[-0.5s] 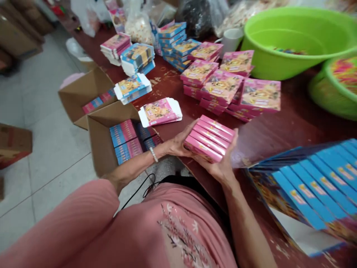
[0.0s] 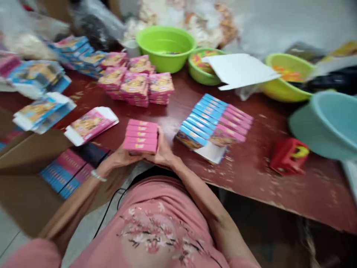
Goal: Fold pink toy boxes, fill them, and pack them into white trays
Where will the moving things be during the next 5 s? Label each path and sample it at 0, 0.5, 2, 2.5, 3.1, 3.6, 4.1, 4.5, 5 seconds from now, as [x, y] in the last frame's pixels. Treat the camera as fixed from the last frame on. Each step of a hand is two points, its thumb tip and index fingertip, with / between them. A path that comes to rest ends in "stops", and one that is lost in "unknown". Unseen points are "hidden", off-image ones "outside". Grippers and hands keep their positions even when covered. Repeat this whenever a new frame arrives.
stack of pink toy boxes: [141, 137] hidden hidden [243, 158] [229, 147] [231, 142] [242, 141] [290, 133] [294, 135]
display tray of blue and pink boxes: [213, 127] [213, 127] [213, 127] [218, 134] [217, 129] [220, 129] [231, 129] [272, 127] [275, 128]
left hand: [145, 158]/[147, 150] [192, 137]/[199, 109] [224, 122]/[244, 116] [239, 160]/[259, 139] [228, 151]/[237, 130] [208, 138]/[219, 121] [215, 148]/[228, 123] [234, 88]/[237, 81] [232, 82]/[227, 81]

